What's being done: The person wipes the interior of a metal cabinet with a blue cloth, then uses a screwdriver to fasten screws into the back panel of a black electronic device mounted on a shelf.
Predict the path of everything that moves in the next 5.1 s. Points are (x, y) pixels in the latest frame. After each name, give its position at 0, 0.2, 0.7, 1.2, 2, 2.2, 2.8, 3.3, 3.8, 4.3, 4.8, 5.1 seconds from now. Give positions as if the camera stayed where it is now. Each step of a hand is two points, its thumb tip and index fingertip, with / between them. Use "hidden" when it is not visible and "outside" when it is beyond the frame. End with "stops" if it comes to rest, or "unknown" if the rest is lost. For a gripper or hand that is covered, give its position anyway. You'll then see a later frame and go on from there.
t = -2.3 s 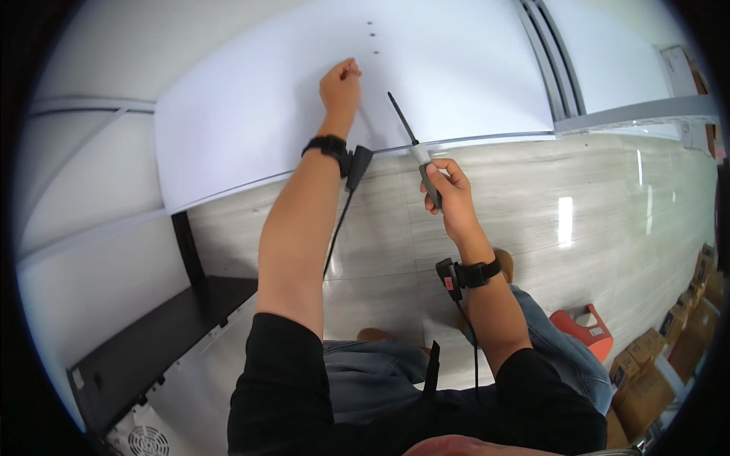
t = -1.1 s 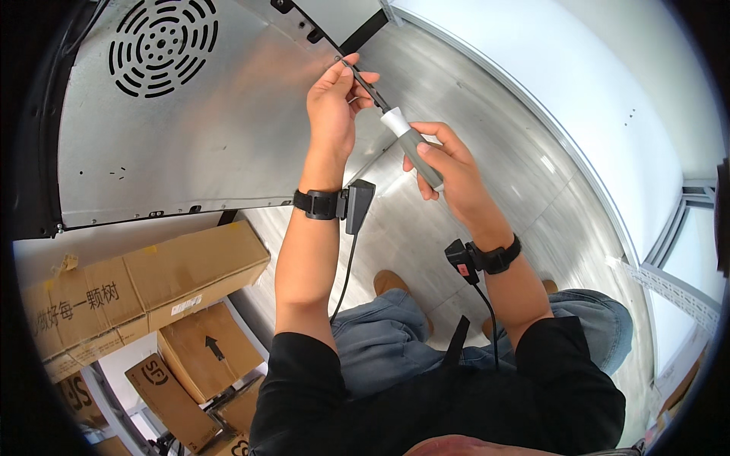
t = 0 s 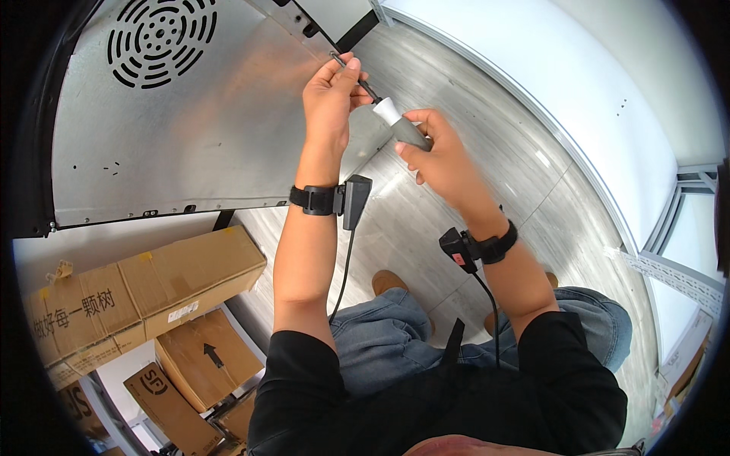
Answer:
gray-handled screwdriver: (388, 112) (386, 114) (387, 113) (384, 115) (384, 116) (384, 116) (413, 121) (518, 118) (548, 151) (542, 167) (543, 171) (510, 139)
small metal screw: (332, 54) (332, 54) (332, 54) (332, 54) (332, 54) (332, 54) (433, 45) (514, 52) (558, 93) (558, 85) hidden hidden
left hand: (353, 61)/(357, 57) (357, 64)/(355, 58) (348, 63)/(350, 57) (355, 68)/(353, 61) (355, 71)/(350, 60) (346, 71)/(346, 60) (351, 61)/(366, 56) (476, 44)/(486, 50) (548, 91)/(551, 98) (546, 85)/(548, 85) (547, 84)/(546, 80) (495, 74)/(501, 81)
right hand: (399, 145)/(406, 119) (392, 149)/(405, 117) (413, 138)/(408, 125) (406, 146)/(402, 131) (413, 140)/(400, 134) (406, 144)/(401, 130) (442, 145)/(428, 134) (539, 141)/(524, 133) (558, 178)/(550, 170) (548, 190)/(542, 183) (549, 194)/(542, 187) (528, 161)/(517, 155)

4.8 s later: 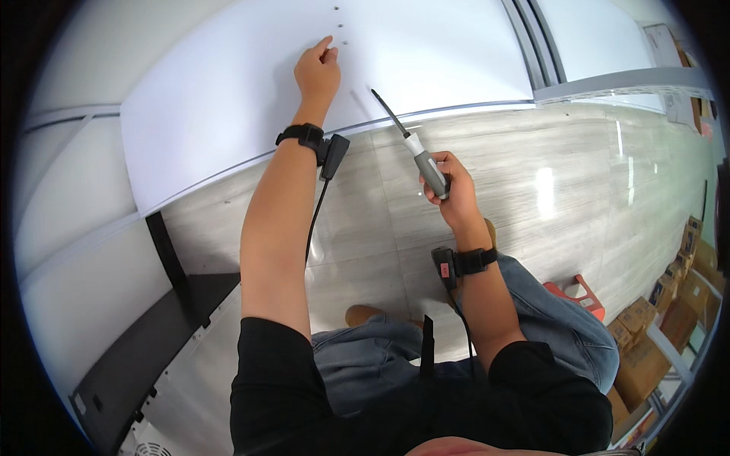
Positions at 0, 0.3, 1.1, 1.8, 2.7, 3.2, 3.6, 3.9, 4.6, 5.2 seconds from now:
gray-handled screwdriver: (415, 145) (353, 161) (313, 227) (308, 229) (307, 225) (306, 227) (307, 223) stops
left hand: (335, 48)/(333, 43) (275, 118)/(289, 111) (247, 229)/(252, 212) (244, 231)/(249, 210) (252, 218)/(254, 211) (250, 224)/(252, 215) (258, 216)/(256, 213) stops
right hand: (442, 162)/(429, 159) (389, 164)/(375, 166) (335, 219)/(329, 222) (332, 220)/(327, 225) (330, 234)/(326, 215) (328, 228)/(322, 221) (329, 234)/(324, 212) (327, 221)/(324, 222) (332, 231)/(327, 224) (332, 223)/(325, 217)

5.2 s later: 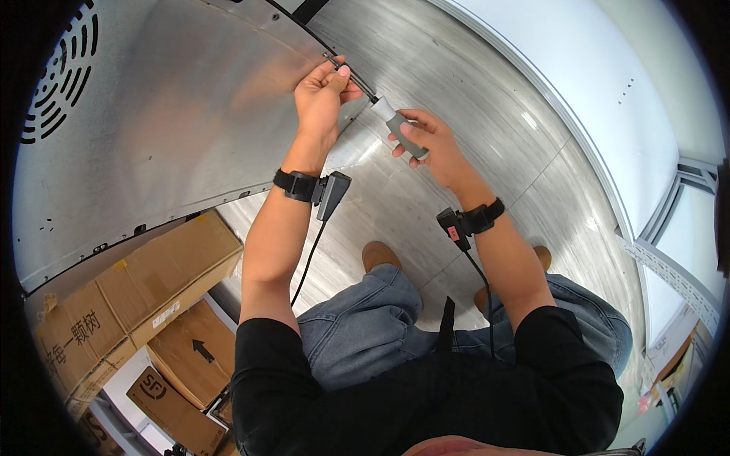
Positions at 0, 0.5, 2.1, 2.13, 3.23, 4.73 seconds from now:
gray-handled screwdriver: (383, 109) (380, 112) (577, 187) (578, 187) (539, 136) (391, 126)
small metal screw: (324, 54) (321, 56) (613, 100) (613, 103) hidden (621, 106)
left hand: (345, 68)/(347, 60) (320, 59)/(341, 61) (604, 98)/(601, 98) (604, 100)/(602, 99) (534, 63)/(539, 70) (351, 86)/(361, 80)
right hand: (403, 126)/(396, 119) (395, 142)/(394, 120) (580, 209)/(574, 198) (580, 210)/(574, 198) (548, 160)/(538, 151) (416, 137)/(403, 136)

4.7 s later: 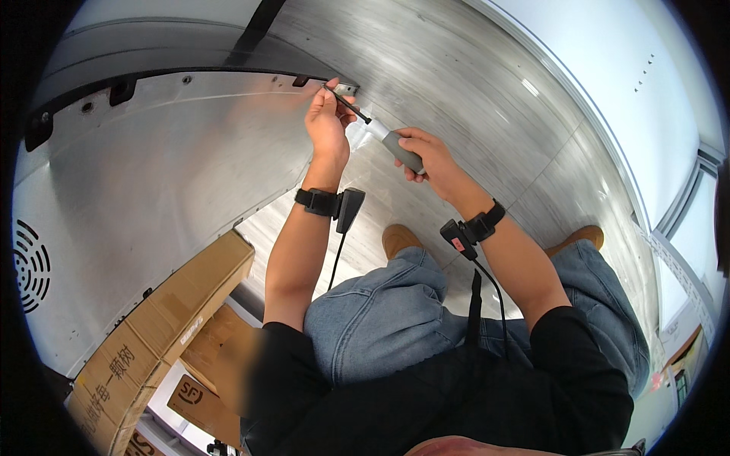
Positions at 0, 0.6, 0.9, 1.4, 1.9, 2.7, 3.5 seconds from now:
right hand: (404, 140)/(392, 138) (407, 137)/(393, 147) (396, 145)/(391, 137) (386, 151)/(389, 143) (387, 160)/(396, 136) (390, 156)/(397, 134) (392, 152)/(395, 134)

